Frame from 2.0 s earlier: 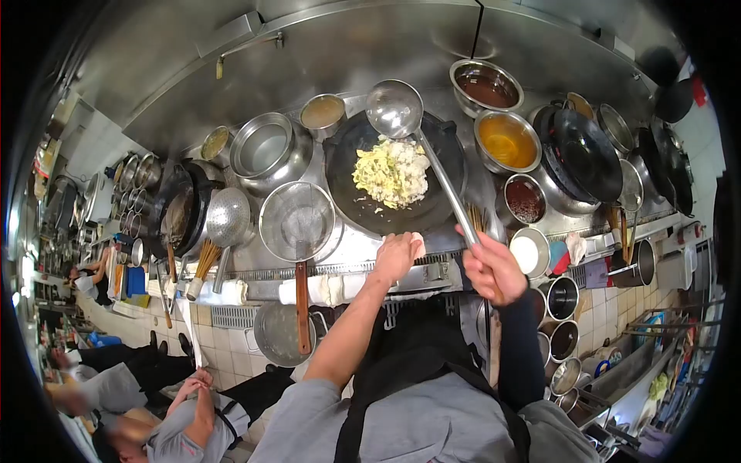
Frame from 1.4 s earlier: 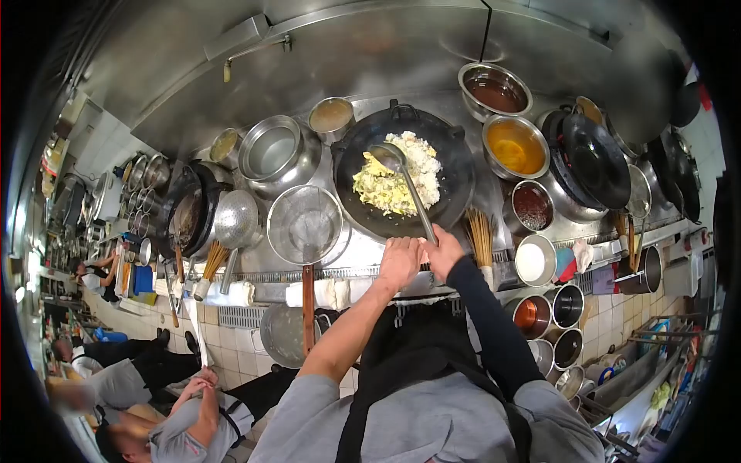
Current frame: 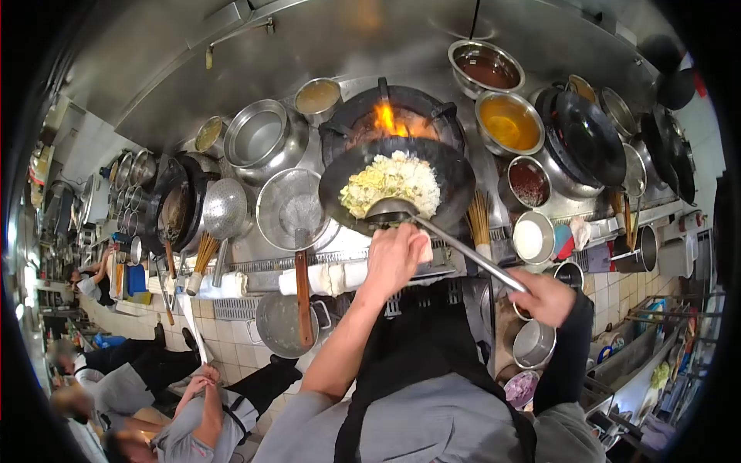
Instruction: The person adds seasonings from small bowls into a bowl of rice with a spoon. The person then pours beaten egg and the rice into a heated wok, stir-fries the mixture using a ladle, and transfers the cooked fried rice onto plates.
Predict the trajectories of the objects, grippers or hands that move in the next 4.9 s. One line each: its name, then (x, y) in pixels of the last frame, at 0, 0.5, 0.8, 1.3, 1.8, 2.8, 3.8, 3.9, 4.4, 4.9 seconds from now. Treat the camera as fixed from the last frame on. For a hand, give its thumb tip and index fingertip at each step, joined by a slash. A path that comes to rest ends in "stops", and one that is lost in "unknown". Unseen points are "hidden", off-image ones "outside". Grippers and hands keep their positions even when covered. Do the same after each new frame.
black wok: (397, 189) (394, 191) (396, 186) (391, 150) (389, 151) (394, 152) (399, 195) (398, 175) (397, 172) (394, 155)
long steel ladle: (442, 236) (438, 222) (436, 192) (448, 159) (401, 168) (424, 183) (452, 240) (446, 224) (442, 210) (452, 198)
pink cloth: (424, 247) (425, 250) (421, 279) (422, 226) (422, 226) (423, 226) (430, 253) (431, 248) (431, 248) (421, 230)
left hand: (423, 240)/(416, 237) (426, 249)/(419, 246) (421, 266)/(416, 264) (424, 224)/(417, 223) (423, 223)/(418, 223) (424, 223)/(419, 220) (433, 246)/(423, 242) (432, 247)/(423, 245) (432, 250)/(425, 247) (423, 231)/(416, 226)
right hand: (508, 293)/(504, 271) (506, 283)/(500, 259) (482, 263)/(484, 241) (451, 225)/(460, 214) (436, 212)/(426, 210) (447, 247)/(444, 241) (517, 296)/(510, 267) (499, 276)/(493, 253) (492, 261)/(487, 240) (492, 254)/(493, 240)

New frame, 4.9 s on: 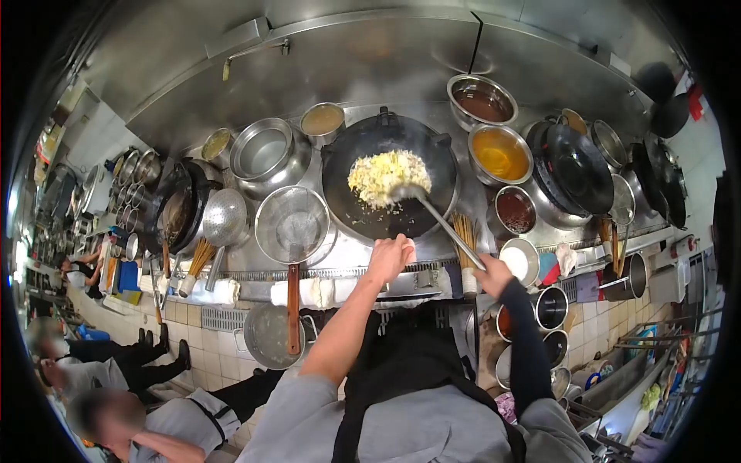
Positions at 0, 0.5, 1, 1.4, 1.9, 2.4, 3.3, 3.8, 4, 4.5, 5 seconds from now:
black wok: (389, 178) (388, 177) (389, 179) (387, 177) (389, 178) (389, 205) (389, 196) (388, 176) stops
long steel ladle: (440, 221) (413, 176) (400, 193) (405, 214) (403, 186) (438, 248) (450, 244) (421, 190) (404, 175) (387, 190) (415, 177)
pink cloth: (410, 250) (409, 249) (411, 249) (410, 248) (410, 248) (414, 262) (410, 272) (406, 249) stops
left hand: (411, 250)/(405, 246) (410, 247)/(404, 244) (412, 246)/(405, 241) (411, 247)/(405, 242) (412, 246)/(405, 241) (416, 256)/(406, 253) (410, 268)/(405, 264) (412, 246)/(405, 242) (411, 247)/(405, 243) (406, 248)/(404, 243) (399, 254)/(399, 244)
right hand: (475, 274)/(477, 261) (430, 229)/(430, 217) (421, 238)/(418, 227) (431, 270)/(427, 259) (426, 242)/(427, 219) (500, 299)/(491, 273) (508, 304)/(504, 281) (419, 238)/(424, 232) (426, 226)/(427, 209) (419, 236)/(411, 231) (425, 225)/(432, 209)

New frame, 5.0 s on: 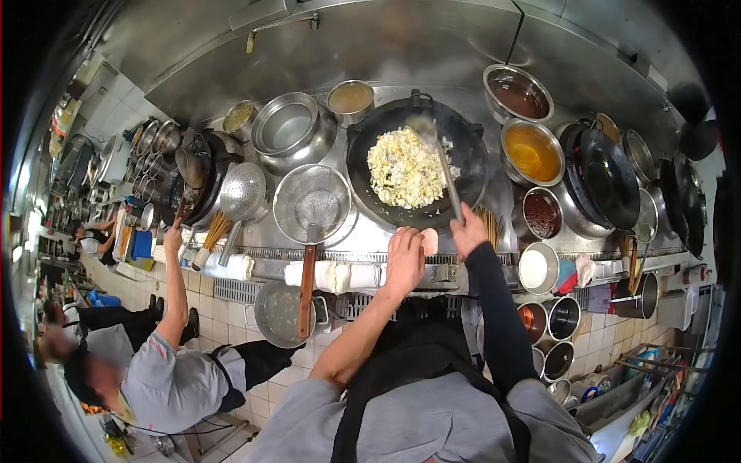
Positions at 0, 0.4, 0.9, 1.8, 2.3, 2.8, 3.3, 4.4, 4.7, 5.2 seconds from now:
black wok: (416, 166) (418, 164) (421, 168) (416, 204) (413, 174) (412, 166) (410, 165) (420, 163) (425, 161) (427, 161)
long steel ladle: (445, 168) (424, 221) (436, 199) (456, 241) (479, 246) (436, 175) (424, 180) (444, 203) (461, 190) (426, 168)
pink cloth: (428, 241) (417, 242) (432, 243) (434, 268) (426, 251) (423, 241) stops
left hand: (421, 249)/(422, 238) (391, 299)/(389, 293) (431, 242)/(425, 235) (435, 269)/(424, 268) (429, 247)/(419, 245) (430, 240)/(422, 237) stops
right hand: (450, 220)/(459, 203) (466, 274)/(465, 248) (455, 258)/(461, 238) (507, 299)/(505, 274) (527, 310)/(527, 282) (434, 223)/(443, 209) (432, 229)/(432, 221) (464, 259)/(459, 252) (480, 243)/(477, 237) (451, 216)/(441, 208)

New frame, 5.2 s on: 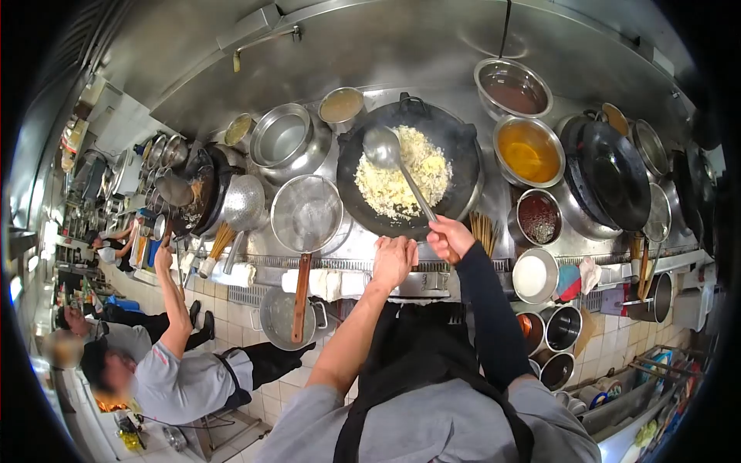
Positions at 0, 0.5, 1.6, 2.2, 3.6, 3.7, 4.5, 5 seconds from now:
black wok: (409, 169) (396, 173) (399, 174) (393, 189) (391, 171) (388, 170) (396, 171) (396, 171)
long steel ladle: (406, 177) (427, 210) (407, 185) (429, 228) (407, 160) (407, 156) (397, 176) (406, 194)
pink cloth: (412, 251) (410, 253) (409, 252) (415, 277) (409, 251) stops
left hand: (413, 246)/(410, 245) (411, 247)/(406, 249) (410, 248)/(406, 244) (415, 280)/(410, 277) (410, 251)/(405, 250) stops
right hand: (432, 225)/(425, 217) (441, 272)/(446, 253) (428, 251)/(432, 225) (467, 296)/(471, 271) (422, 231)/(428, 214) (424, 239)/(425, 223) (410, 228)/(411, 228) (424, 257)/(422, 244)

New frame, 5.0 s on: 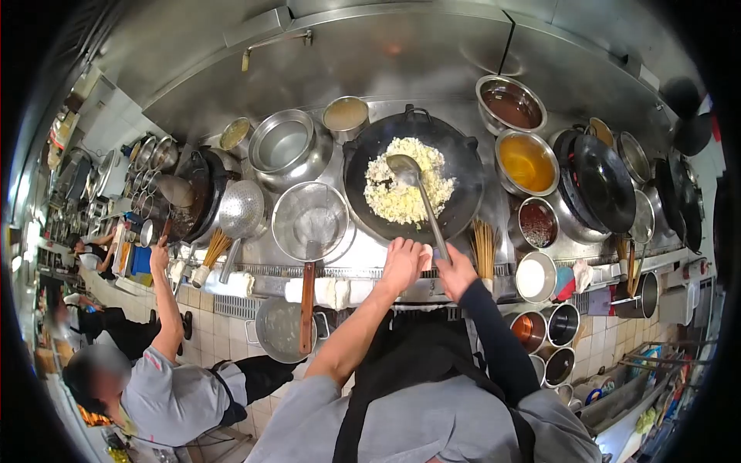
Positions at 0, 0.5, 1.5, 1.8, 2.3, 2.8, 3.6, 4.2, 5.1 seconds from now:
black wok: (413, 178) (413, 181) (412, 223) (414, 205) (411, 188) (410, 180) stops
long steel ladle: (425, 200) (445, 222) (450, 223) (457, 248) (459, 246) (425, 181) (412, 187) (436, 217) (416, 221)
pink cloth: (425, 256) (425, 255) (430, 314) (431, 277) (428, 265) (428, 258) stops
left hand: (425, 255)/(421, 251) (423, 259)/(420, 252) (431, 312)/(424, 306) (434, 275)/(423, 274) (432, 263)/(422, 262) (431, 256)/(422, 254) stops
right hand: (443, 260)/(439, 248) (470, 277)/(464, 274) (488, 295)/(490, 270) (505, 299)/(502, 277) (503, 302)/(502, 281) (436, 237)/(437, 225) (433, 238)/(430, 228) (454, 268)/(449, 255) (454, 280)/(454, 253)

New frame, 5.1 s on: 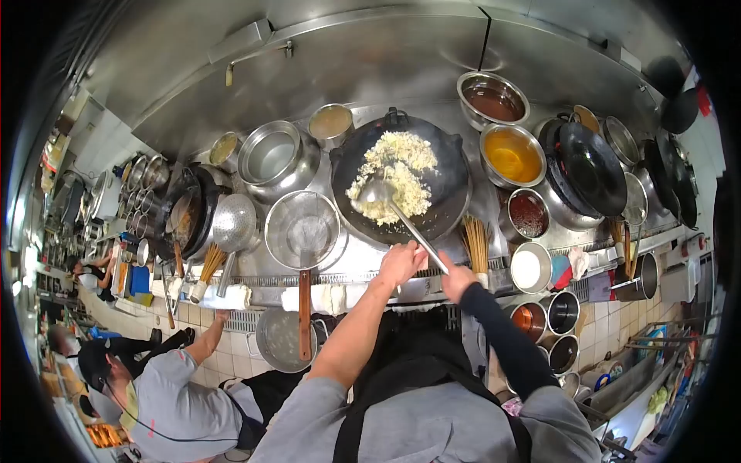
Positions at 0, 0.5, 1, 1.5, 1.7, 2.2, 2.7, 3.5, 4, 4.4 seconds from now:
black wok: (401, 181) (399, 203) (397, 204) (396, 181) (397, 180) (395, 180) (398, 181) (399, 180) (400, 181) (398, 223)
long steel ladle: (405, 221) (437, 224) (438, 212) (439, 199) (429, 188) (405, 207) (390, 194) (417, 226) (414, 180) (443, 254)
pink cloth: (421, 257) (426, 287) (422, 287) (418, 258) (412, 257) (419, 255) (416, 256) (419, 257) (419, 257) (426, 285)
left hand: (424, 253)/(414, 253) (428, 286)/(418, 285) (423, 284)/(414, 282) (422, 254)/(412, 253) (421, 254)/(411, 252) (422, 254)/(413, 253) (420, 257)/(412, 254) (423, 254)/(413, 253) (423, 253)/(413, 253) (428, 269)/(412, 271)
right hand: (447, 276)/(445, 250) (478, 285)/(479, 263) (476, 277)/(478, 258) (462, 257)/(464, 245) (424, 240)/(431, 229) (439, 246)/(429, 242) (423, 243)/(416, 235) (444, 280)/(440, 275) (432, 239)/(436, 222) (511, 316)/(504, 286)

